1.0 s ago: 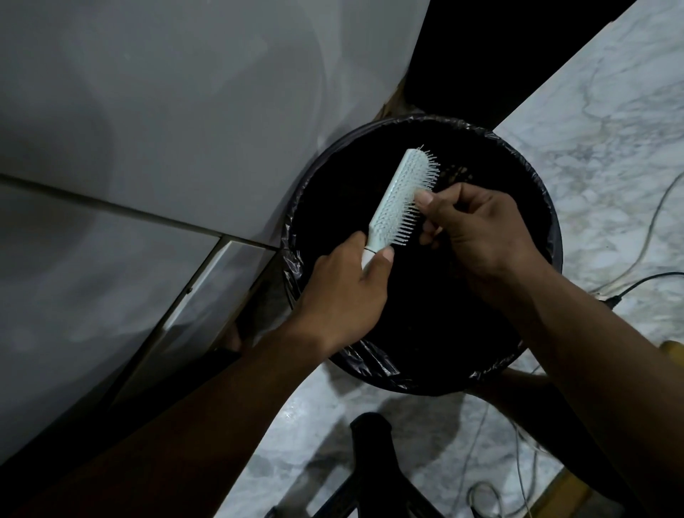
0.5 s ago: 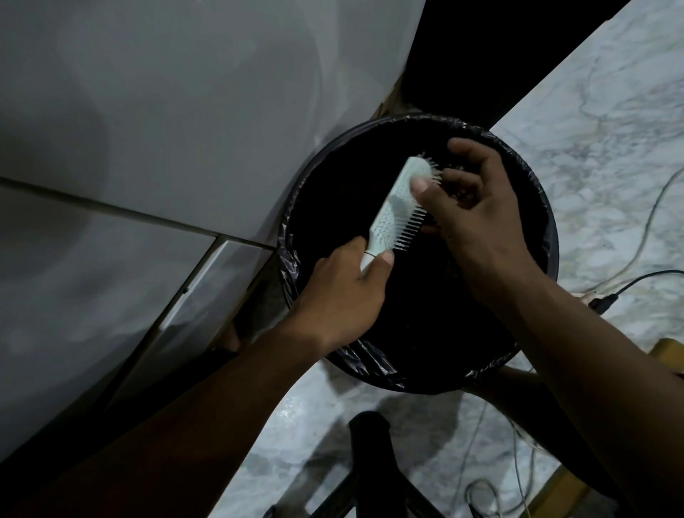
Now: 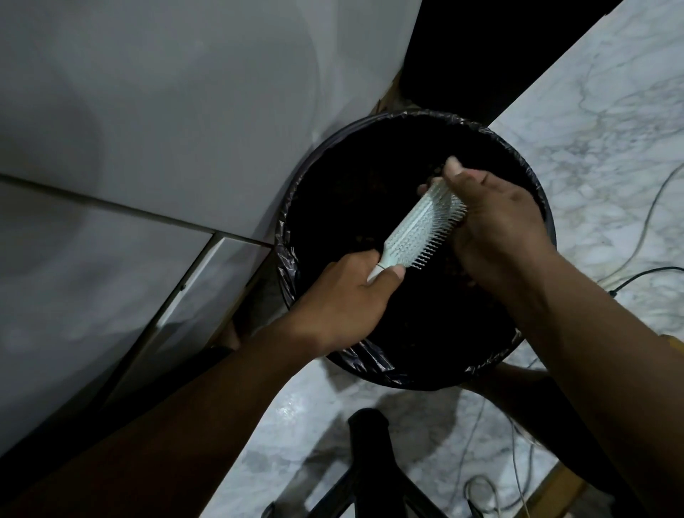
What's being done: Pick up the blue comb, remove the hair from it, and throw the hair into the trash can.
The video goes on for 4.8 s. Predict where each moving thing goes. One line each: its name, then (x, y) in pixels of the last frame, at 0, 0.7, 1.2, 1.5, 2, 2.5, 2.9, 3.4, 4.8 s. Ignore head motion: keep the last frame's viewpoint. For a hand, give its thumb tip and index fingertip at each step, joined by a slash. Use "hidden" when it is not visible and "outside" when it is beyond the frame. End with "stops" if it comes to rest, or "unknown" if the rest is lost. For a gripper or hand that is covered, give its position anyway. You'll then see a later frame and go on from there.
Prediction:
light blue hairbrush: (402, 245) (384, 226) (389, 228) (382, 226) (397, 239) (379, 228) (379, 223) (391, 232) (334, 200)
left hand: (401, 263)/(388, 288) (385, 245)/(377, 274) (388, 248)/(375, 274) (382, 246)/(370, 270) (394, 256)/(377, 285) (377, 246)/(364, 272) (380, 241)/(372, 274) (394, 251)/(381, 279) (354, 240)/(319, 245)
right hand: (441, 166)/(440, 181) (400, 199)/(414, 177) (427, 170)/(427, 187) (480, 144)/(448, 182) (429, 170)/(432, 176) (473, 148)/(457, 173) (419, 176)/(435, 175) (423, 170)/(438, 174) (442, 198)/(443, 192)

